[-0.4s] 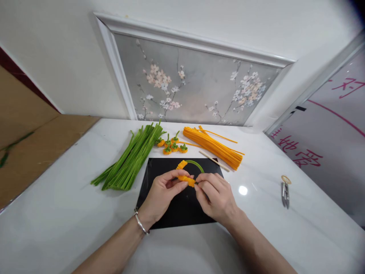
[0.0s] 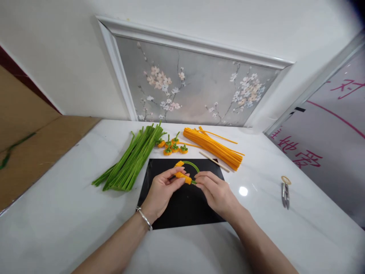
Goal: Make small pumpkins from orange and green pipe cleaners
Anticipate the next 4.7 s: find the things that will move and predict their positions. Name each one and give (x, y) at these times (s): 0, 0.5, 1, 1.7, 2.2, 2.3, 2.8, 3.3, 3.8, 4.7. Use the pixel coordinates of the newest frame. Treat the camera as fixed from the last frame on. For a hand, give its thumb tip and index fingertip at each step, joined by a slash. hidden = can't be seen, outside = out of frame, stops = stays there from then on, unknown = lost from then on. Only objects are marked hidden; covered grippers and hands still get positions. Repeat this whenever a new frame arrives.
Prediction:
left hand: (187, 178)/(185, 170) (189, 182)/(188, 170) (190, 186)/(189, 167) (187, 184)/(185, 165) (187, 185)/(186, 168) (182, 179)/(186, 168) (179, 176)/(186, 176) (179, 175)/(187, 172) (180, 177)/(190, 172) (183, 177)/(186, 167)
right hand: (201, 182)/(193, 182) (200, 184)/(192, 182) (201, 190)/(196, 195) (200, 193)/(191, 196) (203, 190)/(196, 192) (205, 188)/(197, 190) (206, 187)/(199, 189) (207, 187)/(200, 189) (206, 188)/(199, 189) (197, 193)/(192, 197)

